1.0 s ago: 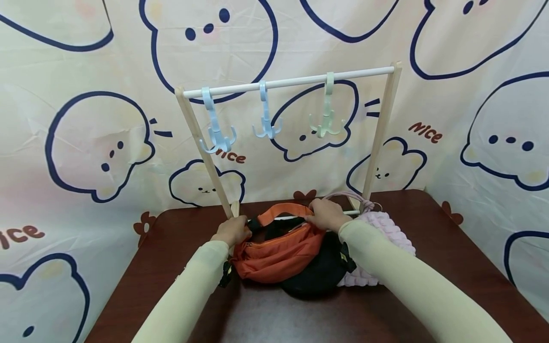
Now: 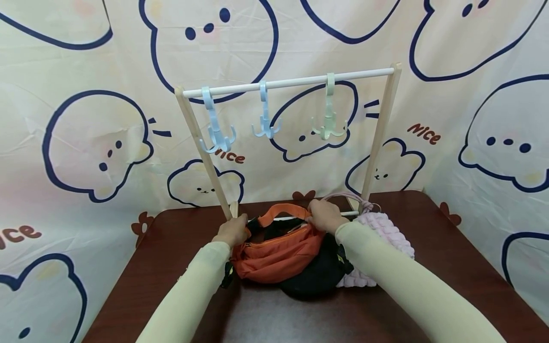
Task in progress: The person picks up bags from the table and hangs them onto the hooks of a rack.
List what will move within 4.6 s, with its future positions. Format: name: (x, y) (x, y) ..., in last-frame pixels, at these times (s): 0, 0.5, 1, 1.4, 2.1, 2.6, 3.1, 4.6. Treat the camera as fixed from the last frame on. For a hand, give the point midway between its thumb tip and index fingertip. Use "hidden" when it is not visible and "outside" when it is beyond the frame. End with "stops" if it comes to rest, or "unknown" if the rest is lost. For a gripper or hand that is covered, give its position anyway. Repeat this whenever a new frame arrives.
left hand: (243, 229) (243, 228) (243, 227) (243, 226) (242, 225) (241, 222) (241, 219) (241, 214)

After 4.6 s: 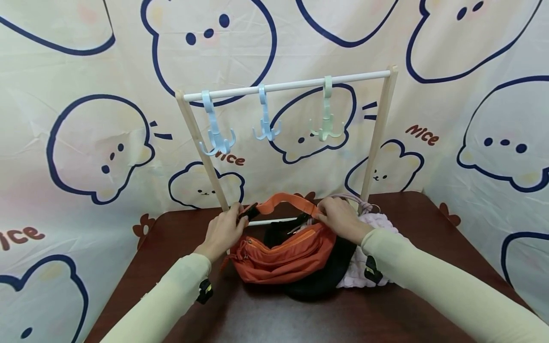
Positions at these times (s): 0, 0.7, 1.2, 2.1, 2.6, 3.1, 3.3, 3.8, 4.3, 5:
left hand: (241, 215) (242, 214) (238, 214) (236, 212) (235, 209) (232, 208) (233, 207) (234, 203) (231, 201) (226, 200)

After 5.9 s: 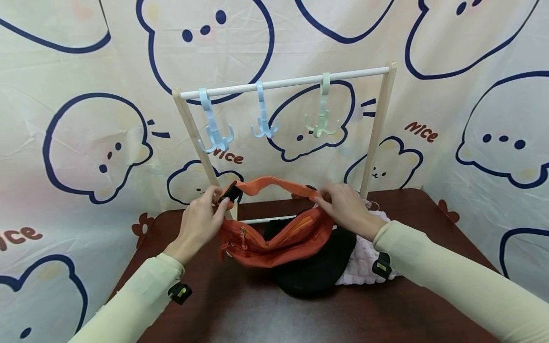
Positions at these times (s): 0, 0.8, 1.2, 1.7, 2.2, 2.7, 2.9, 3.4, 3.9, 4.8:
orange waist bag: (274, 245) (272, 245) (271, 244) (269, 245) (266, 245) (265, 243) (265, 242) (262, 239) (259, 238) (253, 235)
left hand: (220, 197) (218, 197) (217, 195) (216, 194) (212, 192) (212, 191) (211, 190) (208, 185) (205, 183) (201, 176)
right hand: (310, 200) (307, 201) (307, 199) (305, 198) (303, 196) (303, 195) (302, 193) (302, 190) (298, 187) (293, 182)

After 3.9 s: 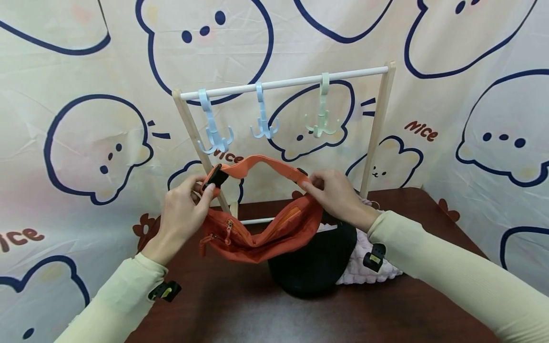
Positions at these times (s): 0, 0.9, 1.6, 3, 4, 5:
orange waist bag: (260, 238) (254, 234) (250, 231) (239, 227) (229, 225) (229, 227)
left hand: (206, 183) (201, 177) (196, 172) (185, 163) (172, 159) (174, 166)
right hand: (298, 187) (293, 182) (290, 177) (276, 170) (267, 169) (264, 171)

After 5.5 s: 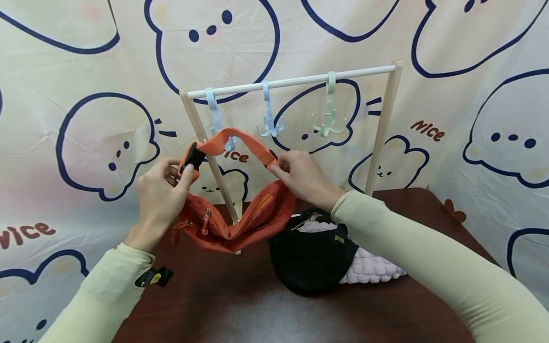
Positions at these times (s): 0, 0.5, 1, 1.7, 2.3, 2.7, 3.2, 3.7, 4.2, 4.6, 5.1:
orange waist bag: (234, 226) (235, 230) (237, 233) (238, 234) (242, 234) (242, 233) (243, 232) (245, 229) (246, 226) (248, 223) (251, 220)
left hand: (182, 165) (186, 171) (188, 177) (197, 180) (205, 182) (209, 183) (213, 183) (217, 183) stops
right hand: (267, 170) (266, 176) (266, 181) (265, 185) (263, 187) (261, 190) (258, 190) (257, 190) (256, 189) (256, 187) (259, 184)

